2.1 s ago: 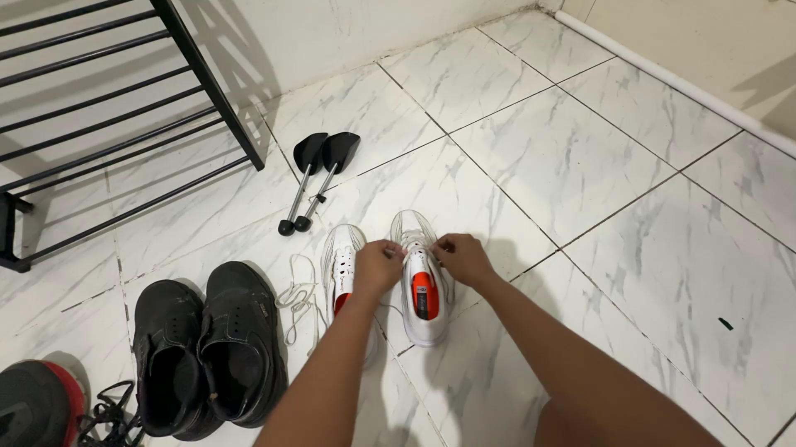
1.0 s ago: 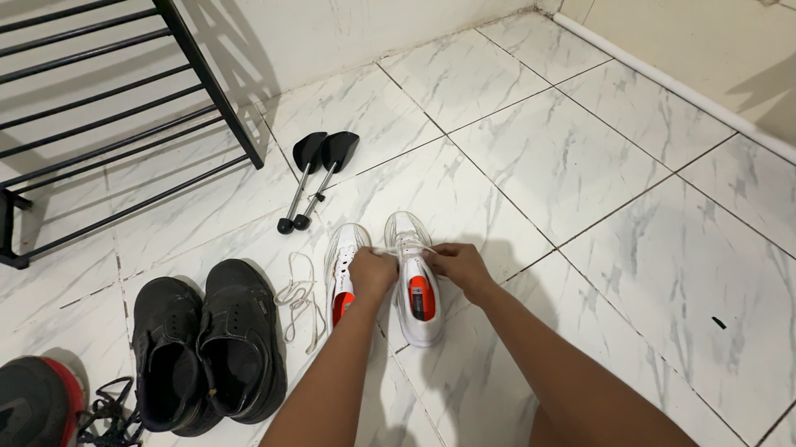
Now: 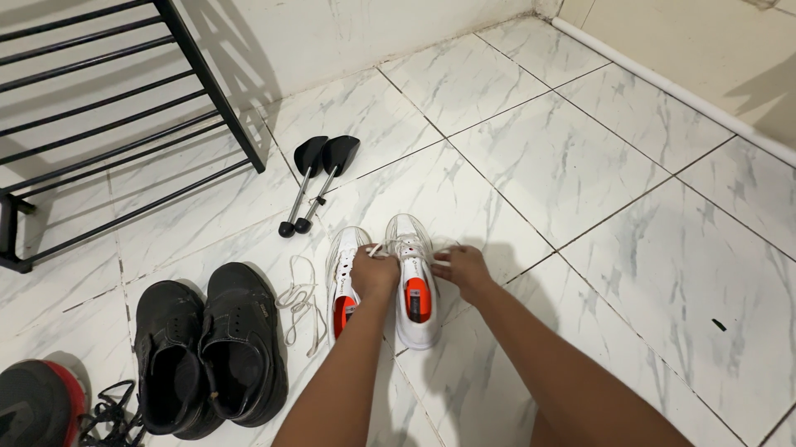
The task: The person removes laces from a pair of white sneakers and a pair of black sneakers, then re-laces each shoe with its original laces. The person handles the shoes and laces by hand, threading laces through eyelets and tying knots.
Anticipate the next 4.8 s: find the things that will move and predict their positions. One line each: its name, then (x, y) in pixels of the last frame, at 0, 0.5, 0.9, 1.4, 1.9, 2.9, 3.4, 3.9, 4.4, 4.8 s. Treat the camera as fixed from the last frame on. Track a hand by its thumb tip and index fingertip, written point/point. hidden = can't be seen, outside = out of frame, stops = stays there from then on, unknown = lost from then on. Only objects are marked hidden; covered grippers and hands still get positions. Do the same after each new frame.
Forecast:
left hand: (393, 258)/(378, 251) (378, 257)/(351, 243) (395, 256)/(375, 246) (393, 251)/(388, 254) (381, 263)/(368, 260) (392, 265)/(391, 270) (381, 251)/(375, 258) (579, 374)/(595, 349) (395, 258)/(393, 261) (393, 246)/(393, 249)
right hand: (450, 248)/(443, 251) (456, 249)/(447, 250) (445, 252)/(436, 254) (427, 253)/(427, 254) (452, 243)/(443, 249) (406, 271)/(419, 248) (438, 240)/(434, 243) (385, 224)/(387, 232) (425, 239)/(423, 239) (421, 237)/(424, 238)

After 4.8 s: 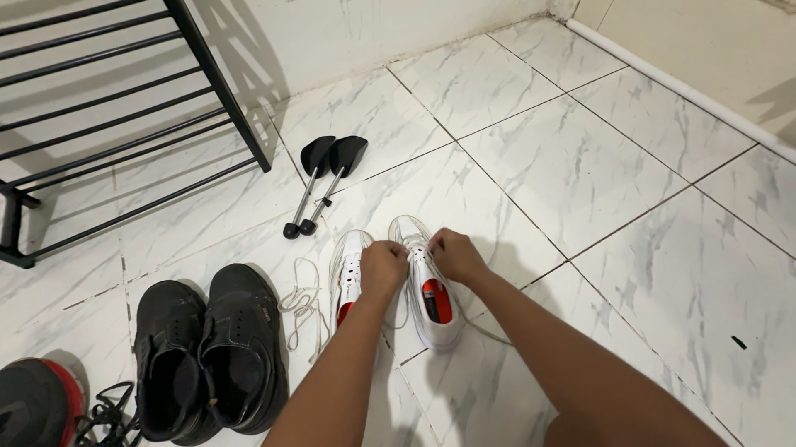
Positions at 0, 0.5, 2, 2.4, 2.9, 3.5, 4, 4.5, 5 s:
white sneaker with orange insole: (428, 283) (428, 284) (424, 282) (428, 284) (427, 281) (408, 282) (411, 285) stops
left hand: (404, 252)/(404, 255) (400, 261)/(398, 261) (374, 236)/(369, 246) (407, 252)/(405, 258) (382, 249)/(390, 237) (348, 255)/(338, 255) (360, 245)/(359, 244) (367, 253)/(367, 237) (387, 256)/(388, 257)
right hand: (433, 243)/(435, 244) (433, 248)/(433, 251) (454, 235)/(454, 236) (436, 247)/(436, 251) (454, 235)/(454, 228) (520, 239)/(519, 237) (426, 293)/(441, 265) (440, 279)/(442, 264) (437, 249)/(440, 252)

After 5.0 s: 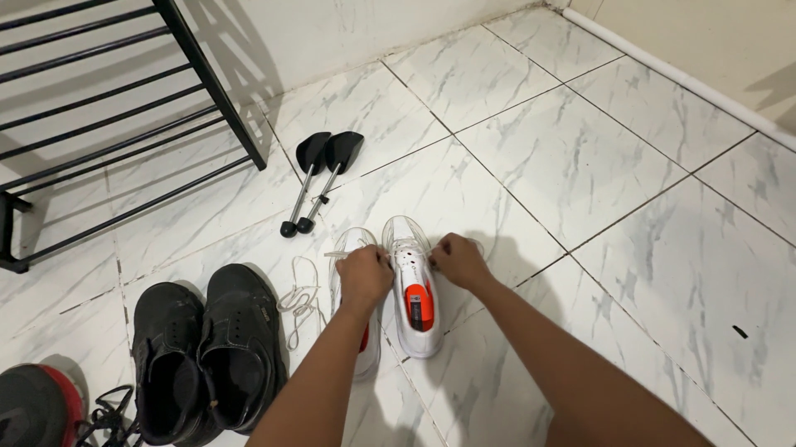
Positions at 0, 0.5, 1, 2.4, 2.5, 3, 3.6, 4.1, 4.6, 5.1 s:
white shoelace: (405, 248) (410, 247) (408, 251) (415, 245) (416, 246) (416, 246) (420, 242) (421, 240) (413, 237) (406, 233)
left hand: (385, 257)/(386, 257) (387, 260)/(388, 259) (390, 260)/(391, 260) (404, 247)/(401, 248) (403, 239)/(397, 238) (402, 249)/(401, 253) (403, 236)/(399, 244) (365, 219)/(362, 229) (356, 234)/(359, 242) (305, 222)/(300, 236)
right hand: (436, 248)/(439, 252) (447, 244)/(457, 239) (404, 269)/(413, 269) (427, 240)/(432, 240) (429, 233)/(435, 234) (429, 247)/(431, 245) (437, 240)/(436, 245) (457, 219)/(462, 228) (489, 206)/(505, 224) (508, 211)/(519, 225)

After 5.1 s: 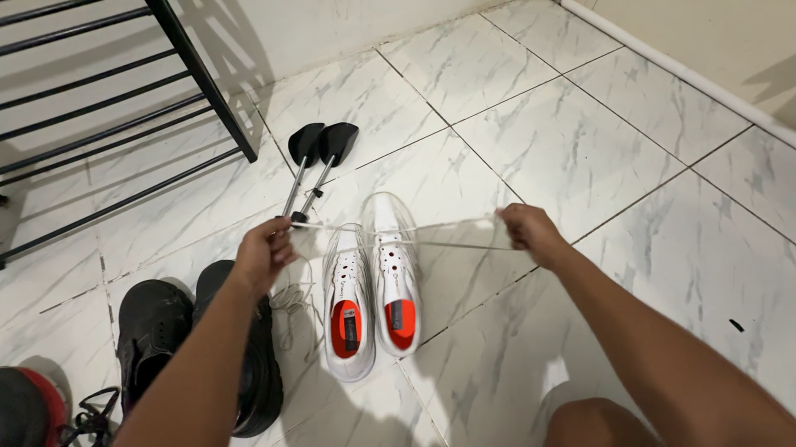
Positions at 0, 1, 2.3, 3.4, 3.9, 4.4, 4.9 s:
white sneaker with orange insole: (396, 279) (397, 284) (402, 292) (400, 287) (405, 281) (410, 271) (415, 271)
white shoelace: (394, 232) (378, 232) (392, 235) (386, 233) (394, 235) (404, 238) (412, 176)
left hand: (290, 220)/(285, 236) (255, 201)/(258, 217) (370, 261)/(375, 245) (341, 242)/(335, 249) (426, 260)/(385, 254) (433, 280)/(389, 261) (433, 278)/(391, 260)
right hand: (499, 209)/(510, 224) (472, 232)/(494, 221) (424, 299)/(428, 263) (425, 302)/(431, 263) (403, 233)/(397, 226) (408, 232)/(407, 235) (410, 37)/(411, 37)

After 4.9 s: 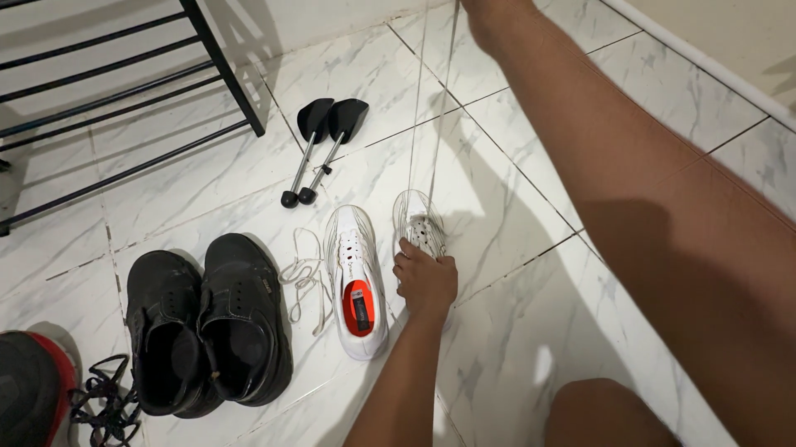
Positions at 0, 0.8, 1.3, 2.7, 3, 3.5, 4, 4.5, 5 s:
white sneaker with orange insole: (357, 283) (357, 283) (357, 283) (357, 283) (357, 283) (357, 283) (357, 283) (357, 283) (352, 267)
white shoelace: (425, 155) (400, 214) (401, 221) (436, 209) (429, 213) (432, 207) (434, 204) (416, 127) (340, 96)
left hand: (442, 261)/(399, 242) (441, 260)/(401, 243) (442, 261)/(402, 244) (439, 262)/(398, 245) (450, 264)/(398, 246) (444, 265)/(397, 246) (444, 263)/(397, 243) (452, 260)/(404, 240) (377, 285)/(331, 266)
right hand: (431, 7)/(431, 6) (376, 189)/(385, 190) (402, 198)/(408, 201) (517, 212)/(529, 208) (434, 222)/(434, 218) (480, 226)/(479, 227) (450, 206)/(451, 201) (453, 50)/(449, 53) outside

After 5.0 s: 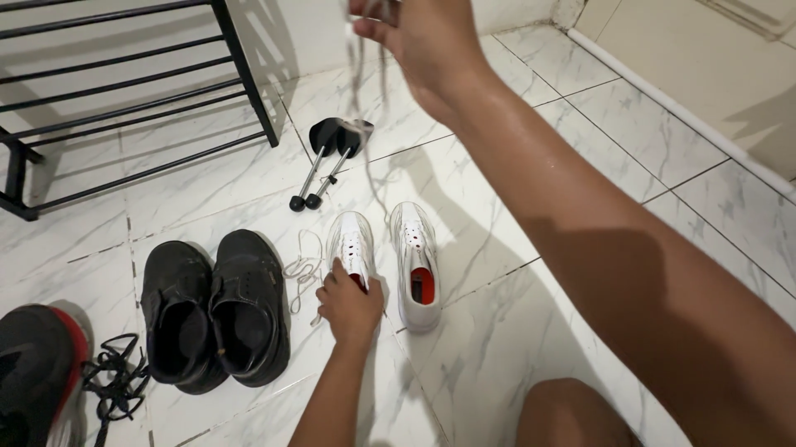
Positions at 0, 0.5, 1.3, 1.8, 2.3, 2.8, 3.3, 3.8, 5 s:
white sneaker with orange insole: (353, 261) (384, 275) (383, 280) (388, 269) (376, 304) stops
white shoelace: (359, 106) (306, 105) (330, 257) (331, 270) (317, 308) stops
white shoelace: (303, 269) (303, 269) (305, 260) (318, 265) (306, 303) stops
left hand: (374, 280)/(333, 260) (405, 261)/(353, 241) (345, 298)/(307, 267) (343, 291)/(340, 281) (259, 326)/(250, 308) outside outside outside outside
right hand: outside outside (396, 271)/(405, 232) (396, 290)/(412, 255) (322, 319)/(343, 278) (168, 405)/(202, 348) outside/(95, 414) outside/(81, 432) outside

